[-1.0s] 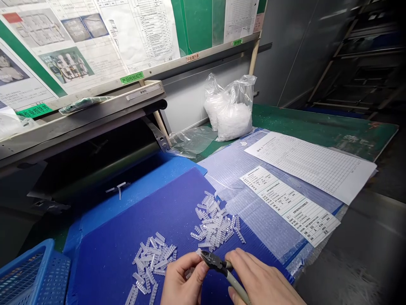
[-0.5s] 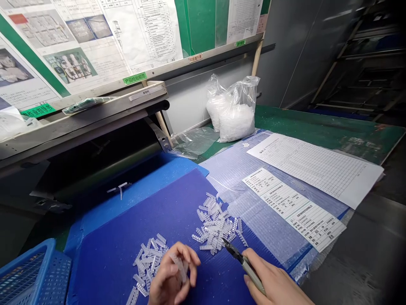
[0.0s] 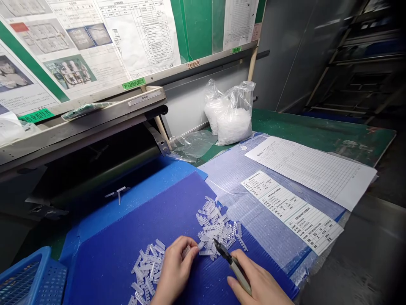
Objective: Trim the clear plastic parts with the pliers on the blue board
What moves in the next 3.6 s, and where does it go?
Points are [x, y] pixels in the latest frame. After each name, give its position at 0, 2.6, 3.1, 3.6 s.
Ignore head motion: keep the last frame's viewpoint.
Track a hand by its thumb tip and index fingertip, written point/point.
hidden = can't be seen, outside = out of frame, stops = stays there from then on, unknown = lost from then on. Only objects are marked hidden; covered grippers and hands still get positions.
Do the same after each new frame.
clear ribbed plastic strip: [200, 247] [208, 276] [209, 279] hidden
left hand: [199, 246]/[201, 254] [210, 272]/[209, 265] [207, 273]/[208, 267] [203, 242]/[205, 248]

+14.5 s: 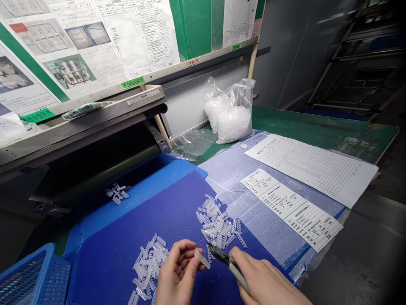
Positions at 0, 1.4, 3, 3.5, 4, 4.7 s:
pliers with grey-green handles: hidden [229, 246] hidden [232, 271] [230, 262] [226, 249]
clear ribbed plastic strip: hidden [211, 281] [202, 259] [203, 260] [204, 261] hidden
left hand: [195, 254]/[193, 250] [206, 265]/[209, 276] [208, 261]/[203, 248] [208, 261]/[203, 247] [203, 260]/[203, 249] [210, 263]/[211, 270]

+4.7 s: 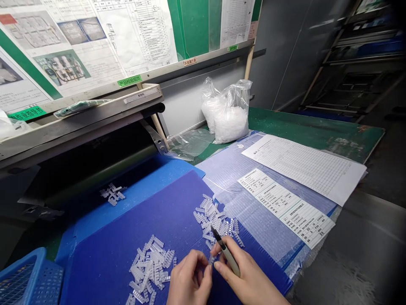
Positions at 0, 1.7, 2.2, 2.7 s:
pliers with grey-green handles: [225, 249] hidden hidden [234, 264]
clear ribbed plastic strip: [213, 260] [198, 262] [198, 261] [185, 264]
left hand: [209, 263]/[209, 270] [204, 262]/[197, 251] [206, 262]/[199, 252] [196, 258]/[194, 255]

